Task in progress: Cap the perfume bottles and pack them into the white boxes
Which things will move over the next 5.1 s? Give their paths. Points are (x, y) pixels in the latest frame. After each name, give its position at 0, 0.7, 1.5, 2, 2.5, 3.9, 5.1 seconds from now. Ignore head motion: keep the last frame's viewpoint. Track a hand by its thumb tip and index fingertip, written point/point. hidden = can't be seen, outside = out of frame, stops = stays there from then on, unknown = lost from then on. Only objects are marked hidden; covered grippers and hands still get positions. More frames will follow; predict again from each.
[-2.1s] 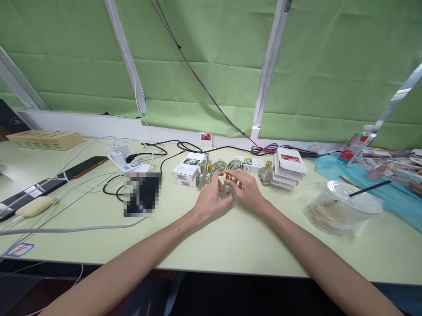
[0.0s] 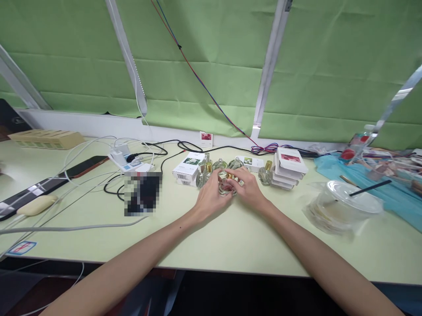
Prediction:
left hand: (230, 191)/(225, 171) (228, 192)/(225, 182) (224, 189)/(224, 178) (224, 189)/(224, 178) (225, 189)/(225, 177) (224, 187)/(221, 174) (231, 188)/(230, 176)
right hand: (229, 179)/(223, 171) (226, 180)/(222, 173) (243, 167)/(239, 163) (240, 179)/(238, 174) (244, 181)/(237, 175) (243, 181)/(237, 176) (231, 174)/(229, 171)

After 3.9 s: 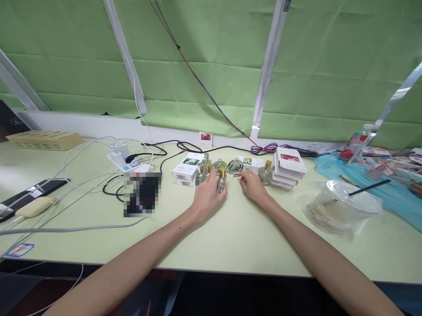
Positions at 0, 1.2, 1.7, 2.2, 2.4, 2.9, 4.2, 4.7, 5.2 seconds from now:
glass perfume bottle with gold cap: (221, 183) (225, 183) (228, 183) (231, 186) (230, 183) (227, 179) (219, 181) (215, 181) (213, 179)
left hand: (223, 187)/(220, 174) (230, 188)/(230, 177) (233, 192)/(229, 176) (231, 195)/(227, 197) (231, 193)/(223, 200) (226, 191)/(219, 198) (220, 185)/(216, 188) (217, 186)/(215, 191) (229, 200)/(224, 210)
right hand: (242, 181)/(236, 177) (231, 174)/(228, 171) (230, 175)/(229, 170) (230, 175)/(230, 166) (245, 167)/(239, 163) (240, 178)/(240, 171) (241, 178)/(234, 171) (236, 179)/(230, 172) (224, 166)/(219, 153)

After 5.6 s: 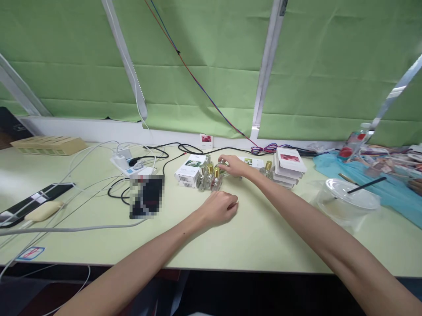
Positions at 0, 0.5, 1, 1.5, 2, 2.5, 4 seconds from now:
uncapped glass perfume bottle: (223, 169) (225, 173) (230, 177) stops
left hand: (234, 204)/(228, 213) (235, 204)/(227, 212) (234, 196)/(236, 191) (231, 197)/(238, 185) (232, 194)/(238, 180) (231, 194)/(235, 183) (232, 198)/(235, 188)
right hand: (219, 166)/(218, 163) (224, 168)/(222, 168) (237, 159)/(229, 157) (242, 159)/(235, 157) (242, 171)/(241, 170) (241, 179)/(241, 178) (237, 170)/(232, 167)

